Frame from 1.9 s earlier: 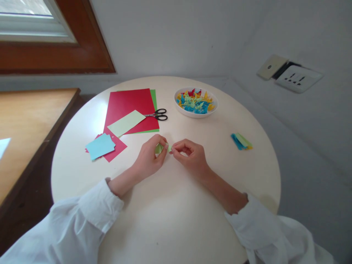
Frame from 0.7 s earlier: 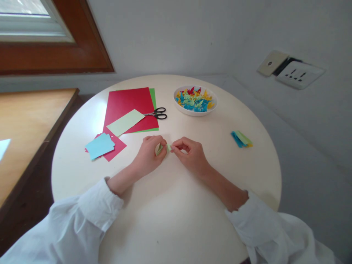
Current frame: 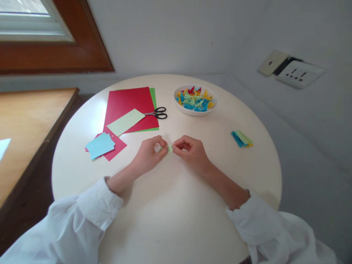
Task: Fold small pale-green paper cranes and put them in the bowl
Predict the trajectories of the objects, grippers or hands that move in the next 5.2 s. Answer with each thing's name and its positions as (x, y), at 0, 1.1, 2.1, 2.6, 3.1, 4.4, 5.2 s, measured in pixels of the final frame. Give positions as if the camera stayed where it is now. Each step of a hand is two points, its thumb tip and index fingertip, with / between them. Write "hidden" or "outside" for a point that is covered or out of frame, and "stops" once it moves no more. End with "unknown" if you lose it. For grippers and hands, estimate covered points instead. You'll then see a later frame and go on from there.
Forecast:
pale-green folded paper crane: (168, 148) (169, 147) (169, 155) (169, 155) (169, 155) (168, 154) (173, 140)
left hand: (166, 148)/(164, 150) (163, 147)/(163, 149) (171, 148)/(170, 151) (171, 148)/(170, 152) (170, 149)/(170, 153) (173, 146)/(172, 149) (175, 146)/(170, 138)
right hand: (174, 147)/(175, 149) (177, 139)/(179, 139) (173, 145)/(174, 139) (173, 144)/(174, 139) (172, 144)/(174, 138) (171, 144)/(172, 146) (179, 136)/(179, 139)

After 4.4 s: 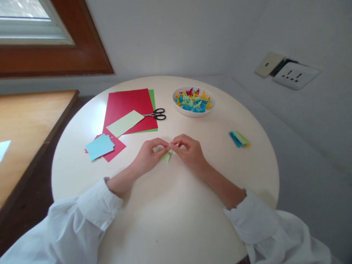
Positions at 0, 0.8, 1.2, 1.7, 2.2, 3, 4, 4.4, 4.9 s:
pale-green folded paper crane: (167, 155) (172, 142) (170, 141) (171, 141) (171, 141) (170, 141) (169, 146) stops
left hand: (171, 147)/(171, 150) (174, 147)/(169, 139) (174, 146)/(168, 138) (174, 146)/(167, 136) (172, 146)/(167, 137) (168, 145)/(165, 134) (162, 146)/(167, 138) (163, 146)/(168, 143) (168, 146)/(170, 148)
right hand: (170, 145)/(171, 147) (178, 137)/(178, 140) (173, 143)/(173, 141) (174, 141)/(172, 142) (173, 144)/(167, 142) (176, 142)/(169, 140) (173, 143)/(171, 145) (175, 143)/(174, 146) (173, 144)/(171, 147)

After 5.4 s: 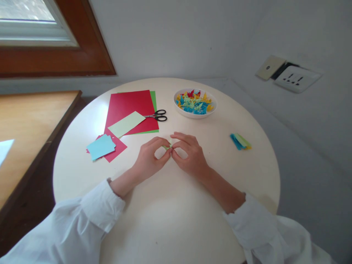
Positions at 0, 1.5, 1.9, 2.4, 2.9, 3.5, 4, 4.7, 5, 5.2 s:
left hand: (169, 149)/(170, 150) (167, 149)/(168, 151) (169, 150)/(167, 146) (175, 151)/(167, 154) (174, 149)/(167, 155) (173, 149)/(169, 156) (171, 149)/(167, 154) (172, 148)/(166, 154) (171, 148)/(162, 153) (172, 147)/(162, 152)
right hand: (173, 148)/(171, 151) (173, 150)/(173, 152) (172, 150)/(174, 153) (172, 149)/(175, 152) (172, 147)/(175, 151) (172, 148)/(176, 154) (172, 148)/(176, 153) (172, 148)/(177, 152) (173, 148)/(177, 151) (173, 148)/(178, 149)

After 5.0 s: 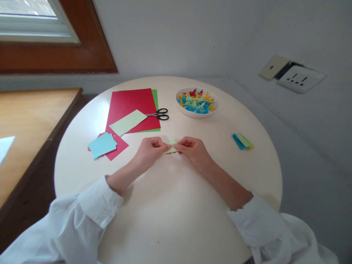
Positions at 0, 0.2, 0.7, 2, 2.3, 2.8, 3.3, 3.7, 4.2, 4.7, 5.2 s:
pale-green folded paper crane: (171, 147) (171, 147) (170, 149) (168, 147) (174, 140) (177, 140) (175, 140) (176, 141) stops
left hand: (171, 146)/(162, 151) (173, 145)/(162, 150) (173, 145)/(169, 149) (169, 139)/(167, 147) (173, 140)/(170, 148) (174, 141)/(170, 148) (173, 141)/(171, 138) (171, 139)/(169, 141) (173, 144)/(171, 146) stops
right hand: (173, 146)/(178, 149) (173, 146)/(179, 147) (172, 146)/(178, 143) (172, 144)/(174, 150) (178, 138)/(180, 145) (174, 147)/(174, 136) (175, 143)/(175, 139) (174, 144)/(174, 139) (177, 144)/(177, 141) stops

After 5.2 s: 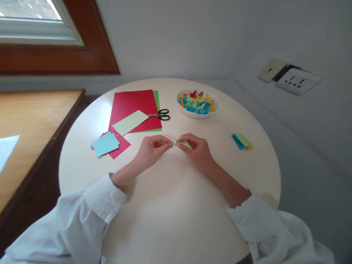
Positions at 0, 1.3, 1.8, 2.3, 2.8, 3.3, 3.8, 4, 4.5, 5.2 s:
left hand: (173, 144)/(172, 147) (177, 146)/(171, 145) (178, 145)/(170, 144) stops

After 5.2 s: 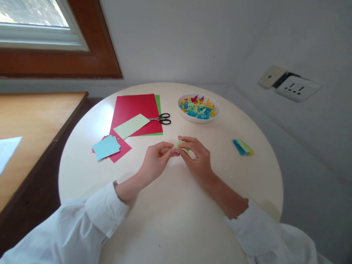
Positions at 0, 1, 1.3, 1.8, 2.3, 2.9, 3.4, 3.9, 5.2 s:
pale-green folded paper crane: (179, 146) (177, 145) (177, 146) (177, 146) (174, 145) (172, 150) (169, 152) stops
left hand: (180, 149)/(178, 150) (177, 148)/(177, 150) (177, 149)/(176, 149) (176, 150)/(176, 149) (176, 148)/(171, 142) (170, 148)/(171, 151) (171, 149)/(171, 148) (173, 150)/(170, 151) (172, 149)/(167, 152)

